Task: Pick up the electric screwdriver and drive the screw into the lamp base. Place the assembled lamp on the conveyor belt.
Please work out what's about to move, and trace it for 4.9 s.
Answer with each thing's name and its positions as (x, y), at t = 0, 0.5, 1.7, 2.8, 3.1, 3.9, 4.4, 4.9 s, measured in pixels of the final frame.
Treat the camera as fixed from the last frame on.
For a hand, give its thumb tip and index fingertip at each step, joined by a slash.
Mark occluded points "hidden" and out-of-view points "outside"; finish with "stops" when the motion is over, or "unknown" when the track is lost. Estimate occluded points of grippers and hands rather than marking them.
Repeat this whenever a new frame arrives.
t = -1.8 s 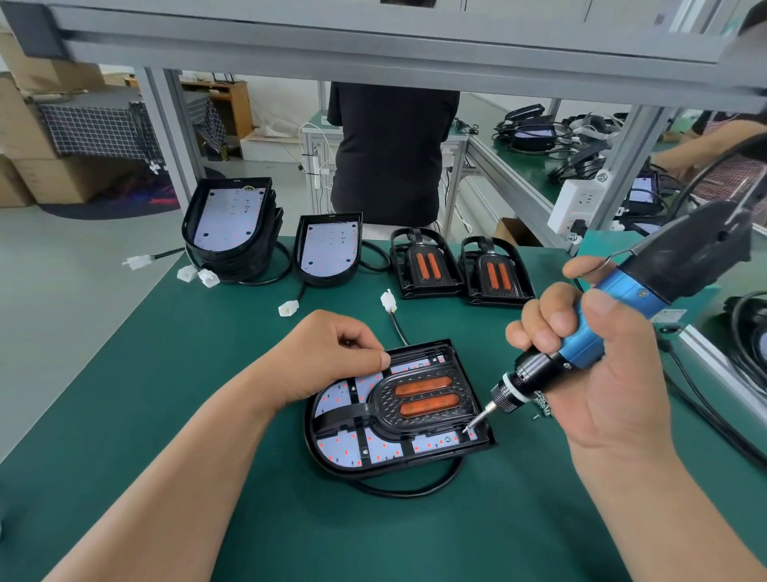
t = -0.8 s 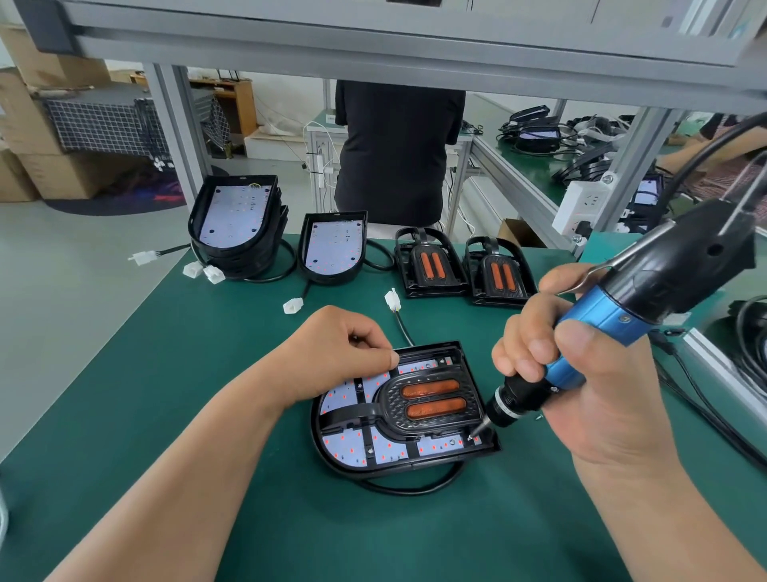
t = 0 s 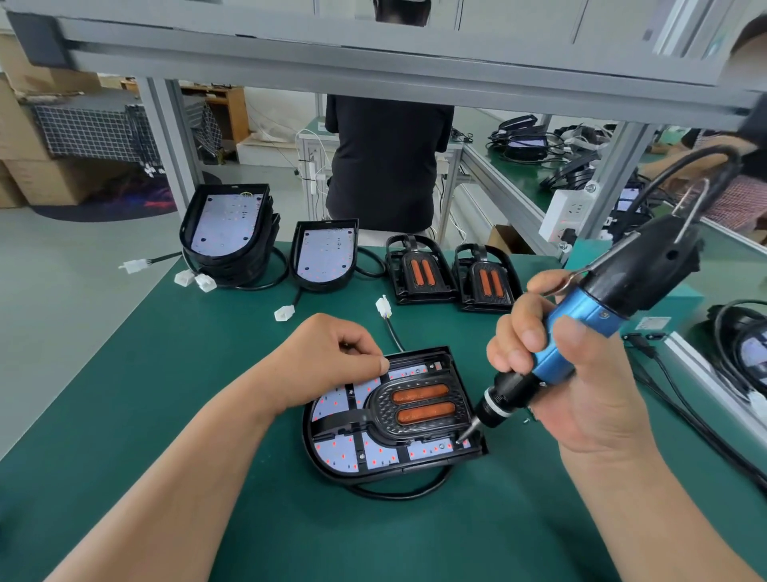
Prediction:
blue and black electric screwdriver: (581, 322) (705, 300) (603, 350) (583, 359) (584, 358) (618, 364) stops
assembled black lamp with orange strips: (393, 415) (389, 418) (391, 416) (396, 419) (399, 420) (386, 396) (392, 422) (457, 369)
left hand: (389, 361)/(380, 367) (389, 361)/(380, 366) (336, 347)/(351, 331) (393, 369)/(390, 373) (400, 375)/(389, 382) (382, 342)/(364, 372) (403, 367)/(392, 375) (338, 332)/(358, 327)
right hand: (539, 324)/(523, 288) (738, 240)/(682, 259) (609, 363)/(619, 356) (567, 341)/(564, 326) (565, 340)/(561, 317) unknown

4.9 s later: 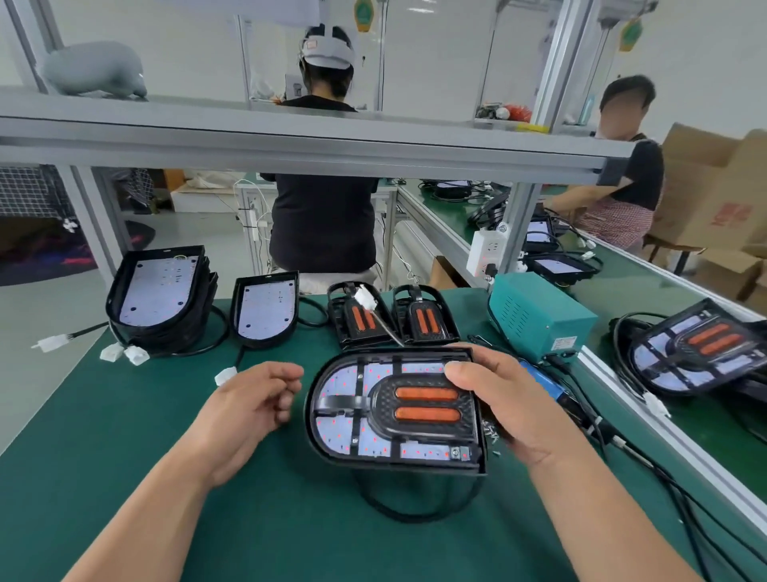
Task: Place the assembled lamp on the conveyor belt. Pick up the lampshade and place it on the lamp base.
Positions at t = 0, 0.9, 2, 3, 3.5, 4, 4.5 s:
assembled black lamp with orange strips: (398, 410) outside hidden hidden hidden hidden hidden
black lamp base with white LED board: (157, 289) (157, 289) (157, 289) (157, 289) (154, 290) (193, 287) (185, 273)
right hand: (445, 368)/(428, 360) outside unknown

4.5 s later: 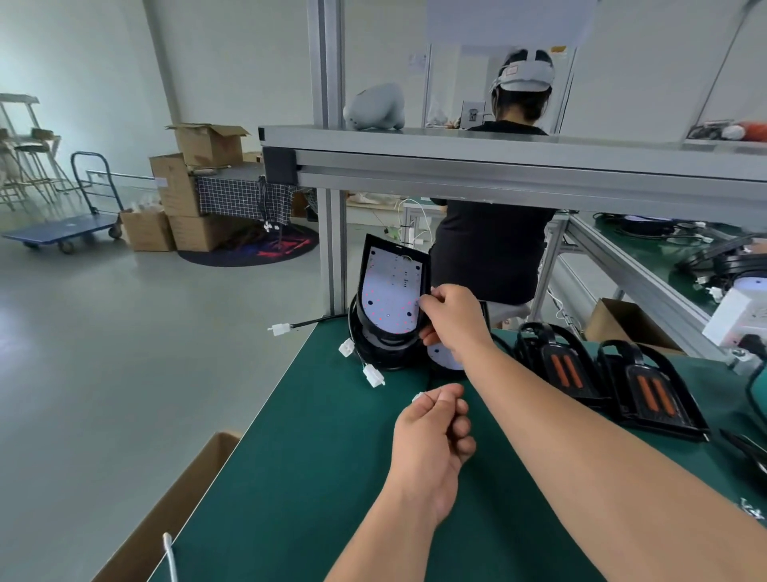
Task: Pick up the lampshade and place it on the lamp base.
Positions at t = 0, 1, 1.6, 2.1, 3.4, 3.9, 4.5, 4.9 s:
blue and black electric screwdriver: (749, 450) (749, 450) (749, 450) (749, 450) outside outside outside outside
black lamp base with white LED board: (393, 289) (646, 428) (566, 541) (561, 545) (568, 549) stops
left hand: (450, 398)/(463, 394) (489, 401)/(496, 416) (524, 426)/(521, 454) (509, 412)/(518, 444) outside outside outside outside
right hand: (427, 302)/(427, 314) (659, 496)/(670, 518) outside outside outside outside outside outside

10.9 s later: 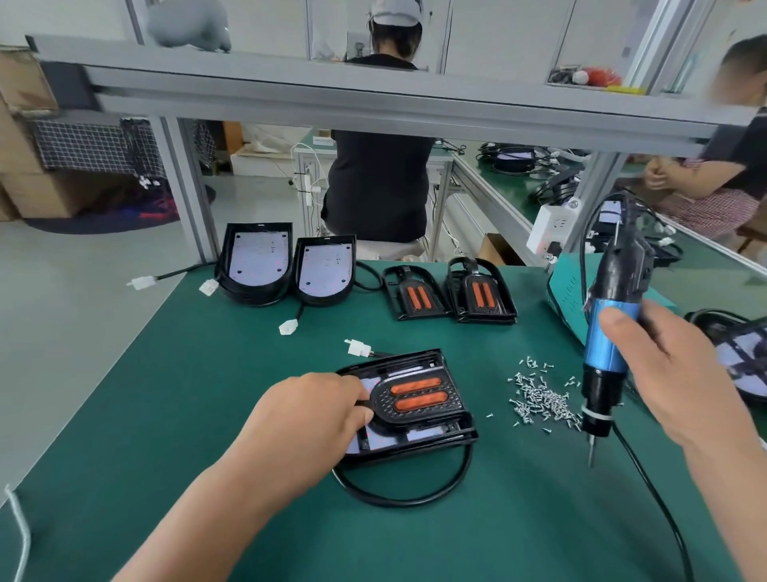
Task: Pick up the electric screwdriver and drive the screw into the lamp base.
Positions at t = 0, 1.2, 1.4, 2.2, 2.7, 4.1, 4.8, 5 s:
blue and black electric screwdriver: (612, 334) (580, 321) (577, 315) (563, 331) (558, 328) (565, 310) (557, 314) (547, 315)
black lamp base with white LED board: (386, 414) (415, 451) (429, 451) (431, 440) stops
black lampshade with orange strips: (405, 398) (433, 443) (445, 444) (444, 434) stops
left hand: (365, 399)/(360, 404) (372, 385)/(329, 412) (382, 392)/(335, 414) (379, 383)/(367, 405) (337, 364)/(341, 354) (419, 385)/(424, 373) (417, 390)/(422, 378) (411, 384)/(416, 373)
right hand: (615, 309)/(594, 318) (587, 281)/(570, 293) (588, 276)/(574, 288) (571, 297)/(553, 304) (568, 293)/(549, 300) (579, 278)/(562, 277) (568, 279)/(554, 277) (564, 278)/(549, 277)

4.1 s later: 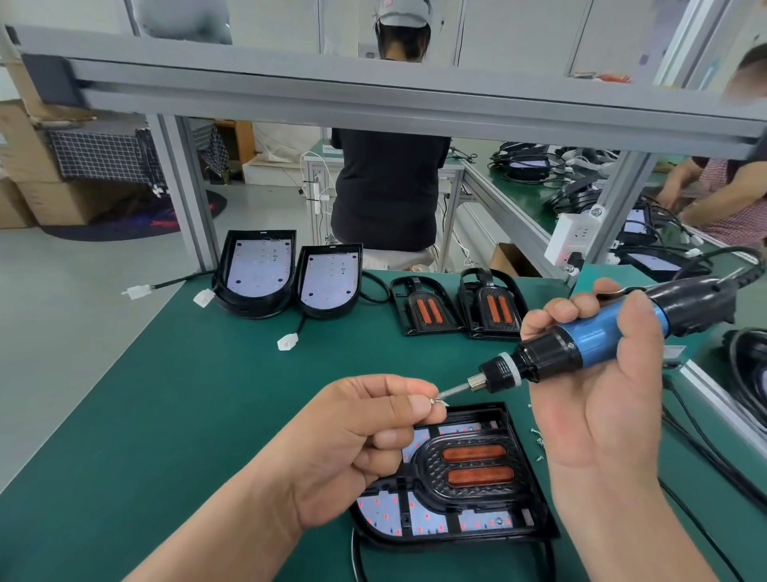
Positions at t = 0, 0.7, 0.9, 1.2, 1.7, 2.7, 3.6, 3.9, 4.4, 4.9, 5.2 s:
blue and black electric screwdriver: (603, 332) (593, 337) (581, 337) (568, 343) (558, 345) (517, 353) (492, 360) (531, 357) (545, 350) (540, 352) (534, 354)
black lamp base with white LED board: (449, 480) (449, 480) (449, 480) (449, 480) (449, 480) (433, 484) (435, 482) (436, 480) (443, 479) stops
small silver screw: (433, 401) (430, 405) (425, 404) (423, 406) (414, 415) (405, 441) (404, 443) (404, 436) stops
left hand: (430, 418)/(435, 404) (428, 424)/(434, 408) (421, 416)/(426, 402) (415, 415)/(420, 402) (365, 384)/(352, 412) (384, 420)/(335, 432) (388, 418)/(385, 436) (377, 418)/(378, 436) (354, 383)/(364, 385) (367, 385)/(378, 387) (368, 383)/(374, 385)
right hand: (620, 295)/(598, 293) (606, 296)/(589, 293) (602, 296)/(582, 293) (588, 301)/(566, 304) (566, 304)/(558, 302) (485, 338)/(495, 312) (446, 358)/(459, 333) (502, 325)/(513, 295) (550, 310)/(543, 298) (538, 313)/(531, 299) (534, 316)/(528, 301)

